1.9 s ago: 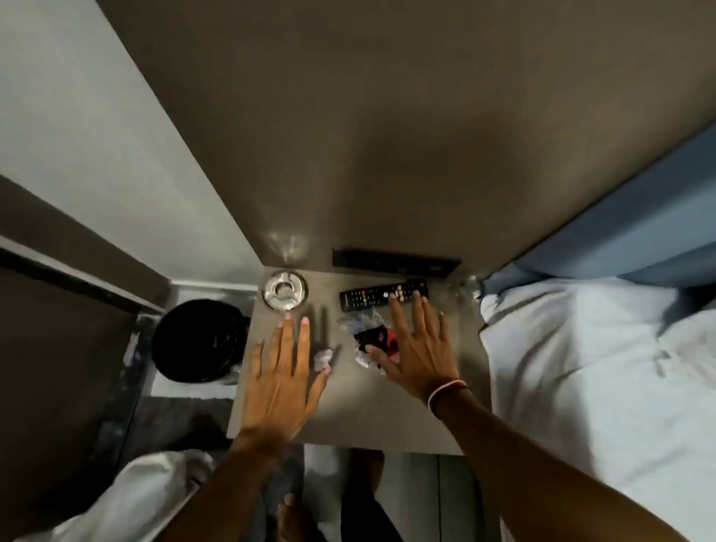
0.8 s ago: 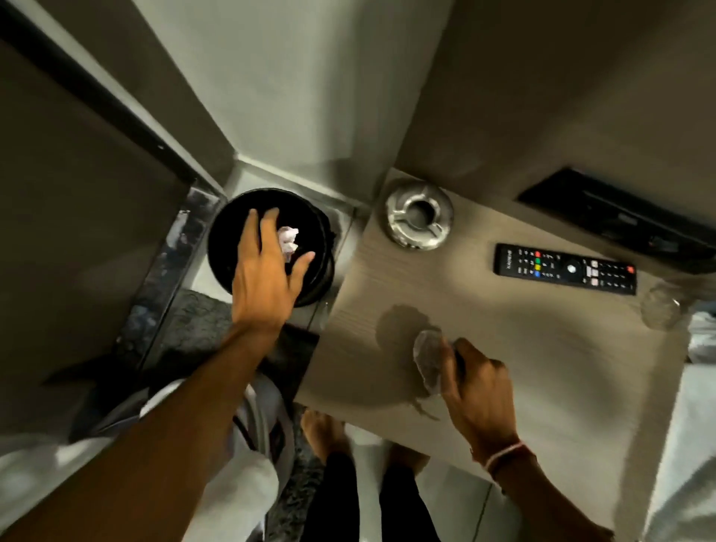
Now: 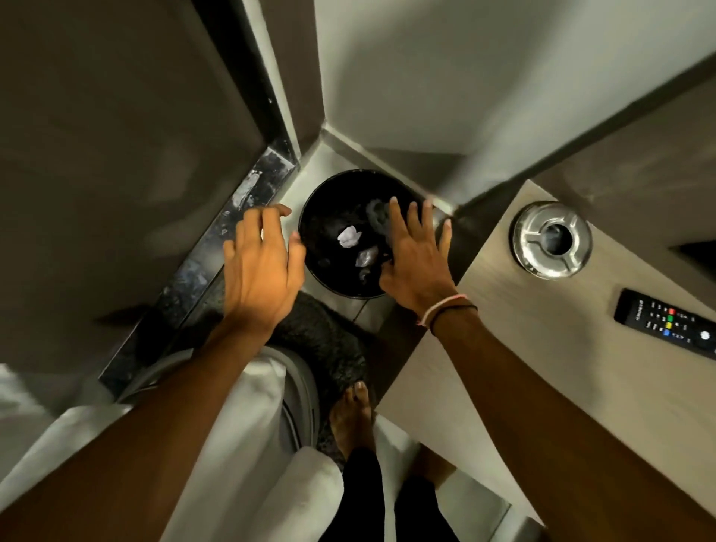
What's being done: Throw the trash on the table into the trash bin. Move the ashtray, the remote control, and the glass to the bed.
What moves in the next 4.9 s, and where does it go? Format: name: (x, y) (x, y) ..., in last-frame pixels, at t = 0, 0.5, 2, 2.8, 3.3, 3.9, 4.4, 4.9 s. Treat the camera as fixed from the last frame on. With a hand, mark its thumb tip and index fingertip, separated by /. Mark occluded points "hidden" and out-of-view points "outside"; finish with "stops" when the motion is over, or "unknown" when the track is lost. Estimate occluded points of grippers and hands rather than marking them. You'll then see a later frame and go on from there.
round steel ashtray: (552, 239) (552, 239) outside outside stops
black remote control: (682, 326) (682, 326) outside outside hidden hidden hidden hidden
left hand: (292, 236)/(285, 218) (414, 254)/(392, 210) outside outside outside outside outside outside
right hand: (386, 263)/(399, 195) (536, 300)/(566, 269) outside outside outside outside outside outside

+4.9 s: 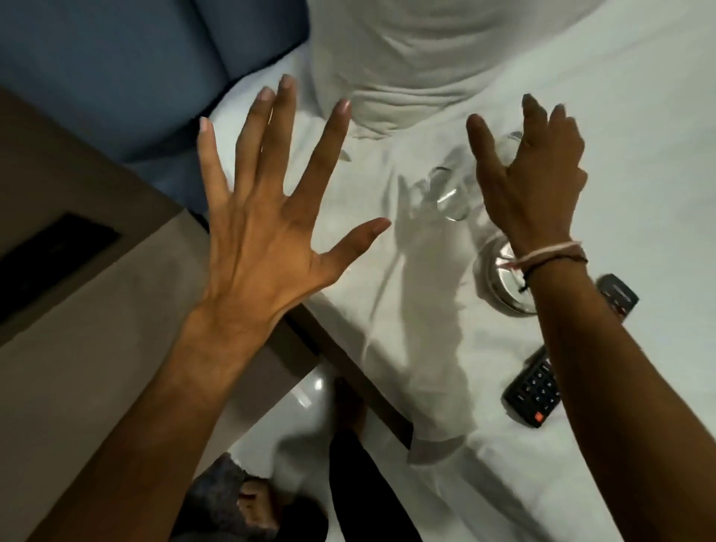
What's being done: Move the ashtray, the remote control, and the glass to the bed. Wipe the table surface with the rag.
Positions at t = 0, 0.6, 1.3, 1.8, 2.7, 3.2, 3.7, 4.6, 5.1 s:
green rag: hidden hidden outside outside (266, 348) (217, 367) (168, 386) (2, 494) (99, 373)
left hand: (380, 213)/(331, 111) outside outside outside outside outside (60, 480)/outside outside outside
right hand: (475, 119)/(526, 99) outside outside outside (235, 379)/(245, 348) unknown

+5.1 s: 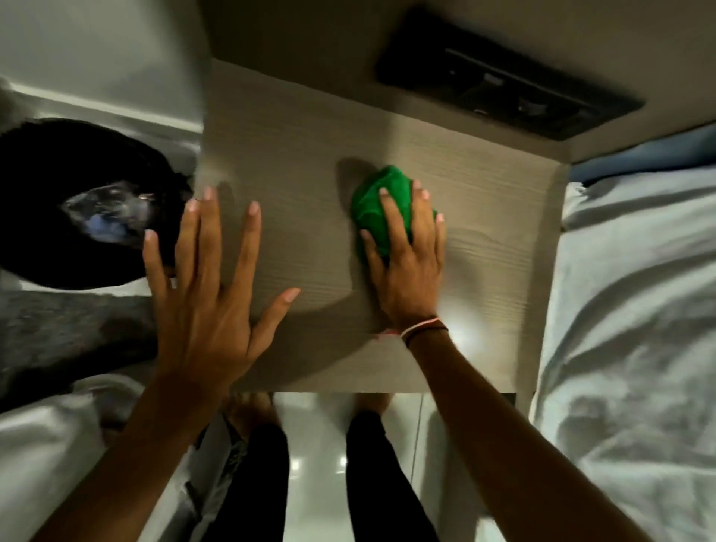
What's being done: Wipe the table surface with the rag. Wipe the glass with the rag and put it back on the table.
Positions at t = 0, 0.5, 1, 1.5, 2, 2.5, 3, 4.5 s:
clear drinking glass: hidden hidden hidden hidden hidden hidden outside (512, 272)
green rag: (389, 212) (537, 223) (366, 141) (259, 236) (286, 249) (281, 241) (281, 241) (279, 248)
left hand: (286, 278)/(242, 207) (433, 243)/(402, 174) (265, 218)/(212, 143) (238, 280)/(190, 211) (272, 276)/(260, 223) (350, 264)/(351, 195) outside (364, 276)/(337, 174)
right hand: (368, 235)/(391, 197) (530, 217)/(570, 201) (344, 158)/(371, 124) (240, 271)/(241, 218) (313, 323)/(321, 247) (392, 287)/(437, 214) outside (548, 250)/(474, 260)

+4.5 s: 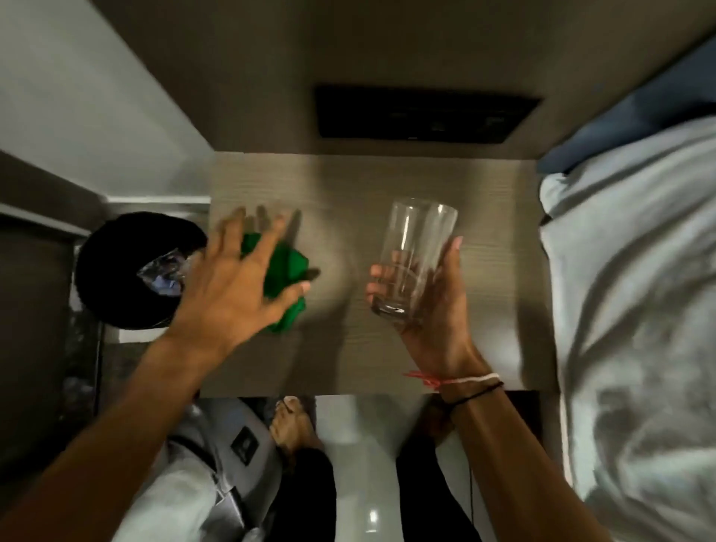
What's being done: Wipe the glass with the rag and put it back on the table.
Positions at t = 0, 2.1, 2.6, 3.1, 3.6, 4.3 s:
clear drinking glass: (414, 259) hidden (423, 246) (525, 186) (520, 165) hidden
green rag: (272, 279) hidden (419, 302) (355, 243) (373, 244) outside

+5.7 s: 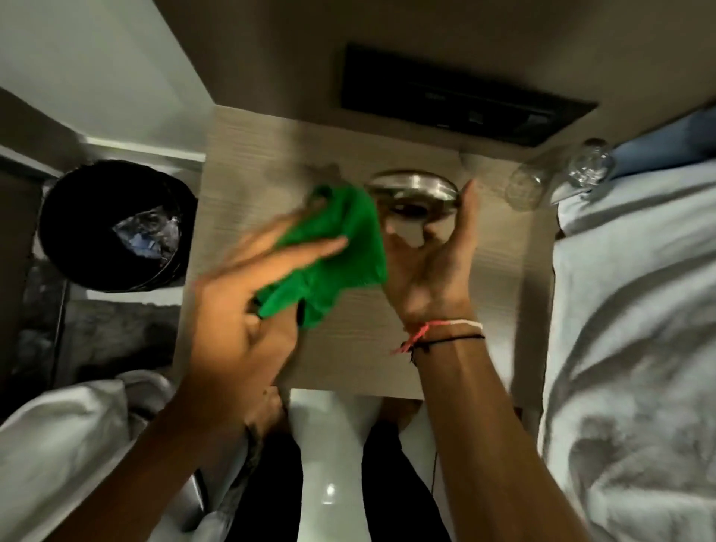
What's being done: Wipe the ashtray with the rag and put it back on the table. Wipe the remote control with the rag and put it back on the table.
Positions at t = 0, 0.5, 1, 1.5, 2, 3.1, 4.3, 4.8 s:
round steel ashtray: (413, 196) (372, 232) (359, 204) (265, 156) (255, 147) hidden (265, 146) (265, 146)
black remote control: hidden hidden hidden hidden hidden outside (449, 275) (351, 289)
green rag: (324, 253) (352, 193) (312, 219) (198, 262) (198, 264) outside (447, 287) (304, 194)
left hand: (294, 295)/(334, 236) (312, 250)/(370, 196) (278, 269)/(329, 236) (153, 320)/(205, 262) (155, 322)/(207, 267) outside (375, 328)/(455, 274) (274, 229)/(321, 171)
right hand: (460, 185)/(398, 188) (398, 207)/(341, 196) (386, 199)/(308, 198) (296, 122)/(284, 149) (260, 121)/(286, 132) outside (477, 227)/(443, 223) (361, 244)/(331, 256)

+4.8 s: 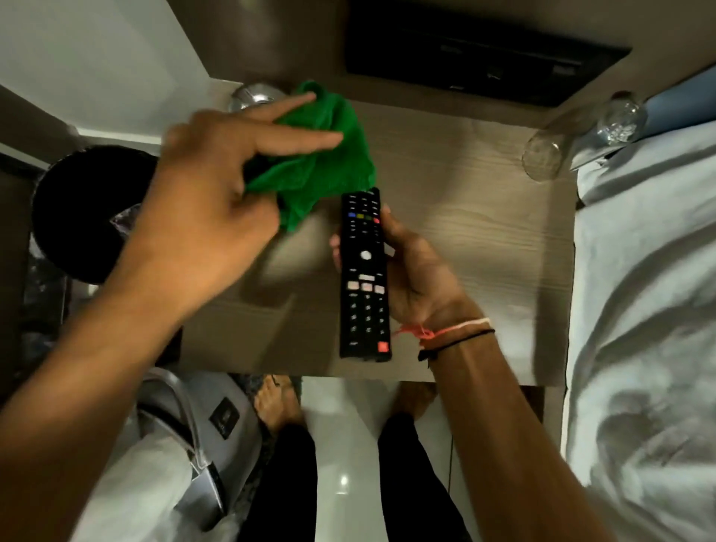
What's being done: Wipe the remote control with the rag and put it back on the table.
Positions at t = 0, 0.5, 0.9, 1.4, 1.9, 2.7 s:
black remote control: (365, 268) (399, 241) (431, 206) (427, 150) (401, 162) (401, 162)
green rag: (315, 154) (416, 209) (315, 266) (267, 249) (91, 379) outside
left hand: (284, 195)/(333, 126) (365, 257)/(440, 209) (256, 295)/(355, 244) (221, 320)/(282, 222) (21, 470)/outside outside
right hand: (374, 218)/(343, 232) (435, 192)/(395, 188) (467, 196)/(439, 188) (461, 168)/(440, 174) (140, 328)/(139, 269) outside

